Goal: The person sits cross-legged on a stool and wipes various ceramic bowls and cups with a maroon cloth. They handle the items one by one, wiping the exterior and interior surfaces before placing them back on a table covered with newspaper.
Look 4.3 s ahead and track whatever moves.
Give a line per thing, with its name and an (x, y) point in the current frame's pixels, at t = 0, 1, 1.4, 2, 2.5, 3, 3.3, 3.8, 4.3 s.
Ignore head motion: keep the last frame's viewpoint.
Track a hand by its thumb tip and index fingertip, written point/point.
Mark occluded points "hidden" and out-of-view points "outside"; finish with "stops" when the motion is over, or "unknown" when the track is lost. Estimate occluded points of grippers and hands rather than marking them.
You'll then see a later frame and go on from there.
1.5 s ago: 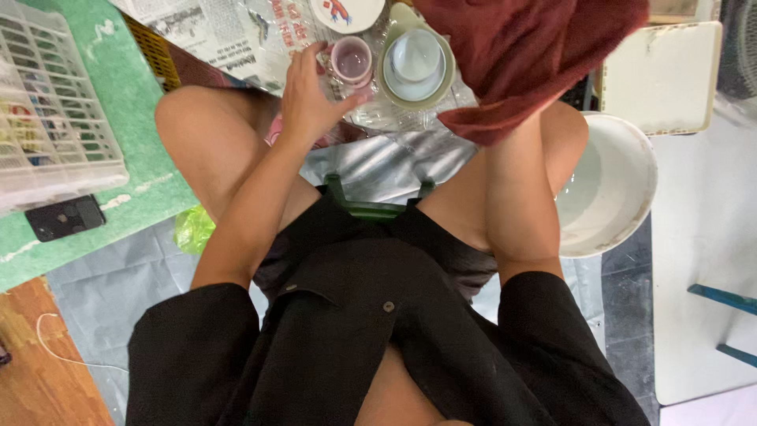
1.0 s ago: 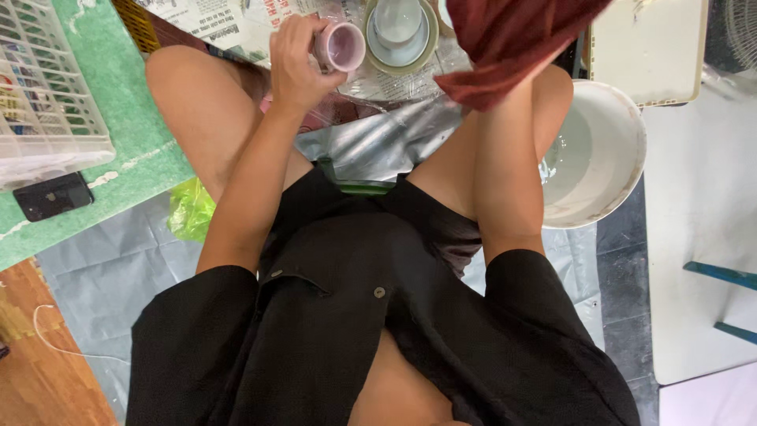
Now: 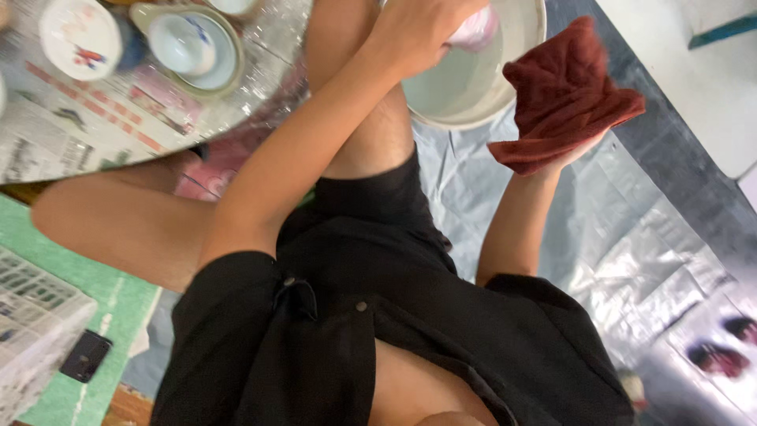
maroon cloth: (565, 101) (131, 109) (153, 113) (176, 78) (185, 56) (174, 68) (187, 92) (210, 56) (208, 53)
pink ceramic cup: (473, 28) (275, 108) (184, 144) (180, 118) (186, 94) (200, 104) (202, 107) (204, 112) (198, 135)
left hand: (448, 34)/(478, 0) (102, 119)/(101, 90) (214, 135)/(145, 85) (206, 123)/(149, 85) (258, 148)/(204, 85) (138, 115)/(130, 101) (182, 116)/(125, 96) (210, 140)/(133, 79) (192, 130)/(84, 128)
right hand: (497, 123)/(573, 72) (159, 104)/(99, 63) (181, 115)/(136, 78) (187, 70)/(142, 21) (228, 106)/(217, 65) (200, 77)/(177, 43) (193, 53)/(172, 71) (209, 48)/(199, 59) (239, 88)/(225, 97)

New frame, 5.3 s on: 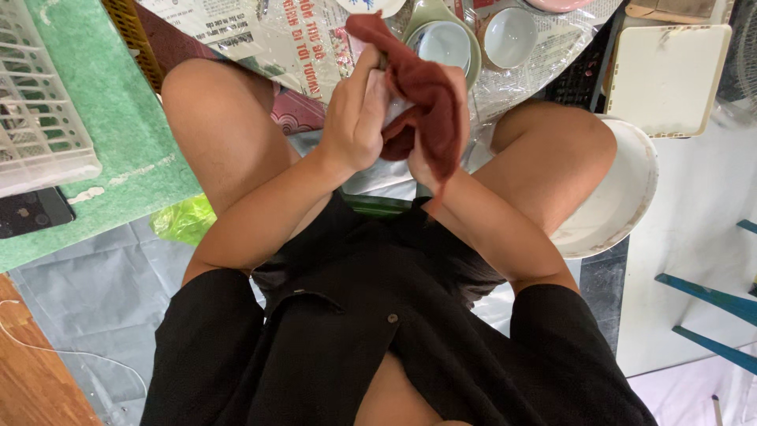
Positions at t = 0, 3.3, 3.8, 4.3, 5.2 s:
maroon cloth: (426, 101) (610, 35) (633, 243) (614, 331) (562, 192)
pink ceramic cup: (396, 109) hidden outside stops
white dish with red and blue figure: (373, 5) outside (627, 125) (638, 190) outside
left hand: (376, 79)/(393, 66) (369, 9)/outside (519, 122)/(541, 61) unknown
right hand: (410, 107)/(411, 84) (588, 22)/outside (625, 240)/(672, 243) (622, 330)/(650, 342) (530, 224)/(547, 198)

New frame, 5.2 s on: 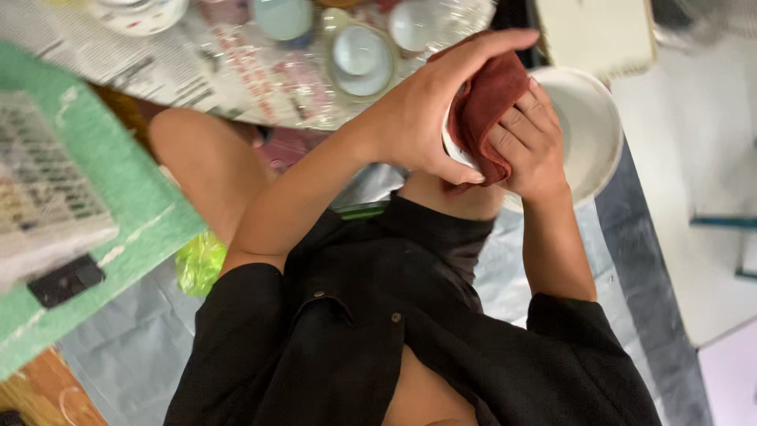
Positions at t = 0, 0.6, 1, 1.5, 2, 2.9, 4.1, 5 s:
maroon cloth: (487, 106) (291, 51) (305, 47) (320, 8) (324, 29) (316, 12) (336, 23) (321, 13)
white dish with red and blue figure: (455, 140) (243, 53) (269, 50) (279, 42) (306, 52) (297, 40) (316, 56) (300, 56)
left hand: (475, 179)/(515, 47) (221, 65)/(266, 3) (252, 38)/outside (279, 94)/outside (310, 74)/outside (336, 79)/outside (299, 56)/(335, 13) (340, 95)/(299, 1)
right hand: (474, 146)/(477, 116) (285, 82)/(292, 69) (308, 83)/(299, 58) (318, 79)/(340, 70) (328, 72)/(324, 54) (322, 78)/(308, 45) (327, 82)/(322, 61) (320, 82)/(317, 65)

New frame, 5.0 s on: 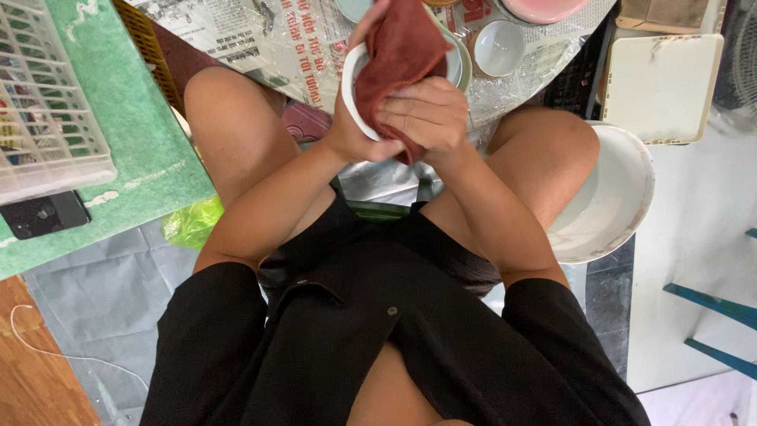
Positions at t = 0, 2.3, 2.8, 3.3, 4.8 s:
maroon cloth: (402, 62) (502, 66) (547, 30) (561, 26) (628, 318)
pale blue-green saucer: (352, 8) (352, 8) (352, 8) outside hidden
right hand: (379, 127)/(381, 110) (608, 47)/(562, 7) (664, 25)/outside (670, 24)/outside (656, 362)/(668, 334)

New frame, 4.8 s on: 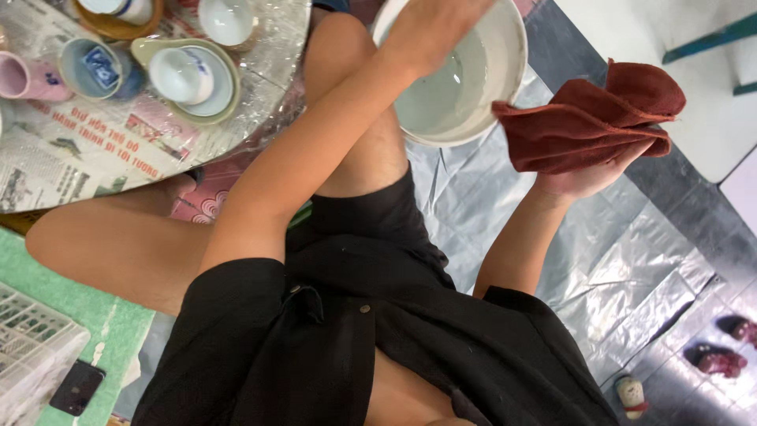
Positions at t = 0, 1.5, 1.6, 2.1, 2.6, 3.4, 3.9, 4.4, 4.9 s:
maroon cloth: (591, 121) (164, 126) (159, 137) (174, 116) (161, 75) (151, 73) (154, 53) (139, 52) (153, 54)
pale blue-green saucer: hidden outside outside (61, 119) (89, 95) (40, 111) (30, 104) outside outside
left hand: (460, 33)/outside (97, 157)/(72, 50) (77, 141)/(72, 48) (154, 127)/(138, 55) (116, 116)/(184, 56) (71, 141)/(131, 45) (128, 141)/(111, 43) (186, 124)/(56, 45) (131, 126)/(75, 28)
right hand: (647, 143)/(636, 107) (191, 159)/(153, 132) (222, 170)/(149, 132) (178, 123)/(171, 116) (190, 117)/(153, 118) (171, 108)/(159, 111) (178, 103)/(158, 92) (177, 110)/(160, 94) (176, 96)/(158, 87)

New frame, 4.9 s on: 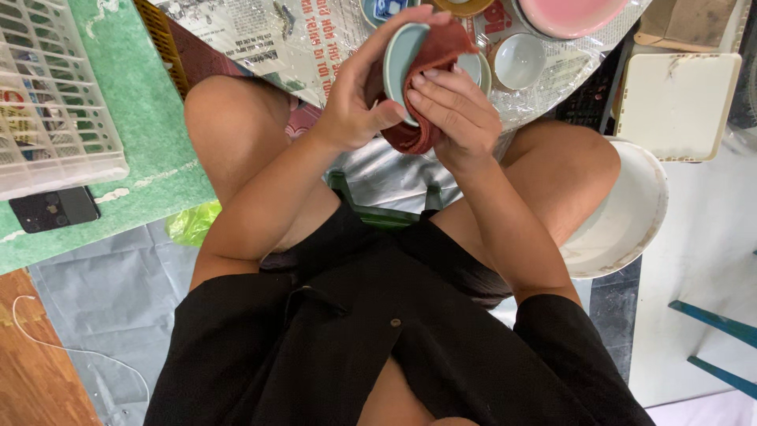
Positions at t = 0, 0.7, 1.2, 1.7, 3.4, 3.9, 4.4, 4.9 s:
maroon cloth: (433, 71) (425, 70) (428, 85) (426, 68) (549, 82) (550, 81) (562, 78) (636, 136)
left hand: (397, 122)/(418, 18) (417, 115)/(413, 12) (404, 106)/(428, 22) (420, 132)/(425, 25) outside outside (391, 7)/outside (460, 40)/(452, 37)
right hand: (411, 105)/(412, 93) (404, 106)/(409, 87) (400, 115)/(409, 97) (394, 118)/(400, 93) (560, 63)/(541, 46) (570, 56)/(551, 38) (563, 45)/(562, 40) (678, 156)/(666, 120)

